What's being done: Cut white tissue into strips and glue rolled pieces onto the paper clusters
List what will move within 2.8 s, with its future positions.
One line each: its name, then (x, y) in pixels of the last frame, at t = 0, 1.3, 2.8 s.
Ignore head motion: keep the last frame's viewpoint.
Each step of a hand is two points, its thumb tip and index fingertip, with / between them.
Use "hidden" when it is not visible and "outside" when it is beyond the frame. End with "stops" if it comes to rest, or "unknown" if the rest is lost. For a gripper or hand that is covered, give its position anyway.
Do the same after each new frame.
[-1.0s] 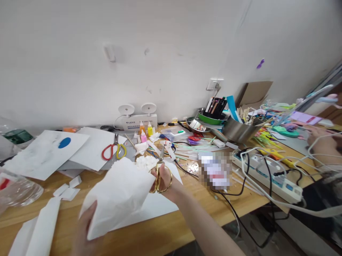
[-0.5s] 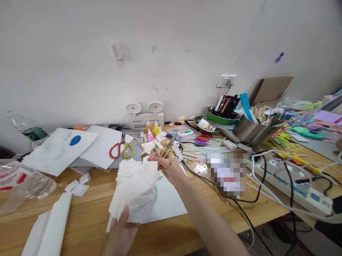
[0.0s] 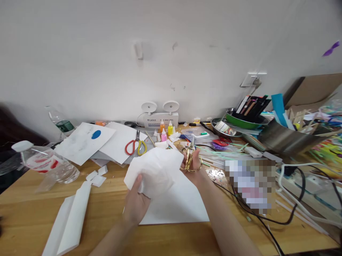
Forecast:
white tissue sheet: (155, 172) (185, 165) (179, 156)
gold-handled scissors: hidden (215, 149) (201, 153)
left hand: (141, 175)/(141, 165) (175, 161)/(179, 153) (177, 159)/(175, 150)

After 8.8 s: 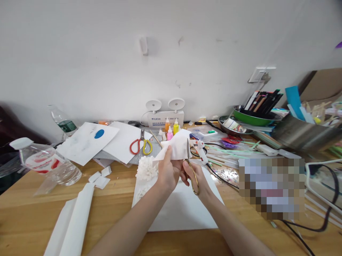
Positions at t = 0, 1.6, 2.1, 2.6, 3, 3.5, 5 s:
white tissue sheet: (176, 146) hidden (174, 143) (177, 146) (179, 147) (179, 147) (155, 157)

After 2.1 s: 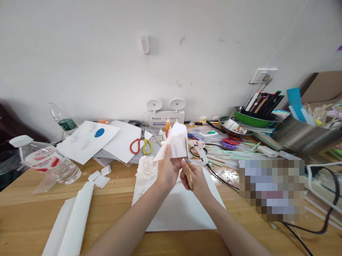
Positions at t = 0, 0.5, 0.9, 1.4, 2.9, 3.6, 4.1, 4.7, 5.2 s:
white tissue sheet: (175, 143) (178, 146) (179, 147) (180, 146) (156, 156) (149, 168) stops
gold-handled scissors: (189, 166) (193, 166) (194, 165) (194, 164) (186, 168) (177, 180) (178, 180) (178, 177) (177, 177)
left hand: (170, 144)/(178, 140) (175, 146)/(187, 146) (178, 147)/(186, 145) (177, 146)/(183, 146) (123, 156)/(137, 146) (142, 164)/(141, 160) (144, 167)/(143, 162) (144, 165)/(144, 162) (137, 162)/(141, 158)
right hand: (181, 160)/(185, 177) (186, 158)/(187, 177) (187, 157)/(189, 175) (187, 156)/(190, 173) (180, 166)/(180, 181) (171, 174)/(176, 195) (170, 174)/(177, 189) (170, 172)/(178, 188) (169, 172)/(179, 191)

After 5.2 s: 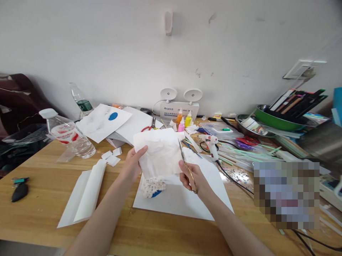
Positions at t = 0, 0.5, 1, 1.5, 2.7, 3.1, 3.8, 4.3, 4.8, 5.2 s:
white tissue sheet: (159, 153) (158, 152) (157, 151) (159, 153) (162, 158) stops
left hand: (148, 146)/(151, 143) (146, 144)/(149, 142) (146, 144)/(149, 142) (147, 144)/(150, 144) (154, 148)/(155, 148) (154, 148)/(157, 147) (155, 149)/(158, 147) (155, 148)/(155, 149) stops

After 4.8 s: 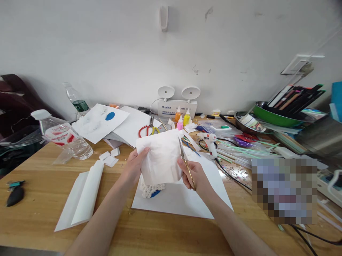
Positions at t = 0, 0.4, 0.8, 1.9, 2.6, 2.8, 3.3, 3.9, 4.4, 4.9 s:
white tissue sheet: (159, 156) (159, 156) (159, 156) (163, 163) (165, 167) (165, 166) stops
left hand: (151, 147)/(153, 148) (150, 147)/(152, 147) (149, 147)/(152, 146) (157, 153)/(159, 153) (159, 155)/(162, 150) (159, 154)/(161, 150) (157, 153)/(159, 151) stops

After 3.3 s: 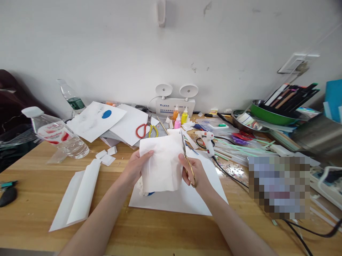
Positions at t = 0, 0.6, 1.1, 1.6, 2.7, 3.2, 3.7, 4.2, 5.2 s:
white tissue sheet: (161, 162) (162, 163) (162, 162) (162, 162) (160, 164) (173, 153) (170, 159) (171, 135) (168, 133)
gold-handled scissors: (188, 159) (189, 161) (188, 159) (188, 159) (193, 155) (206, 150) (206, 150) (199, 152) (186, 161)
left hand: (154, 151)/(156, 149) (155, 151)/(158, 150) (155, 152)/(157, 151) (154, 151)/(156, 150) (154, 151)/(155, 149) (154, 168)/(166, 155) (177, 181)/(180, 155) (163, 136)/(174, 129) (168, 131)/(180, 128)
right hand: (179, 155)/(185, 173) (180, 155)/(186, 173) (179, 154)/(185, 173) (179, 154)/(186, 173) (179, 156)/(181, 160) (191, 149)/(193, 152) (191, 149)/(191, 152) (191, 148)/(185, 156) (176, 158)/(176, 166)

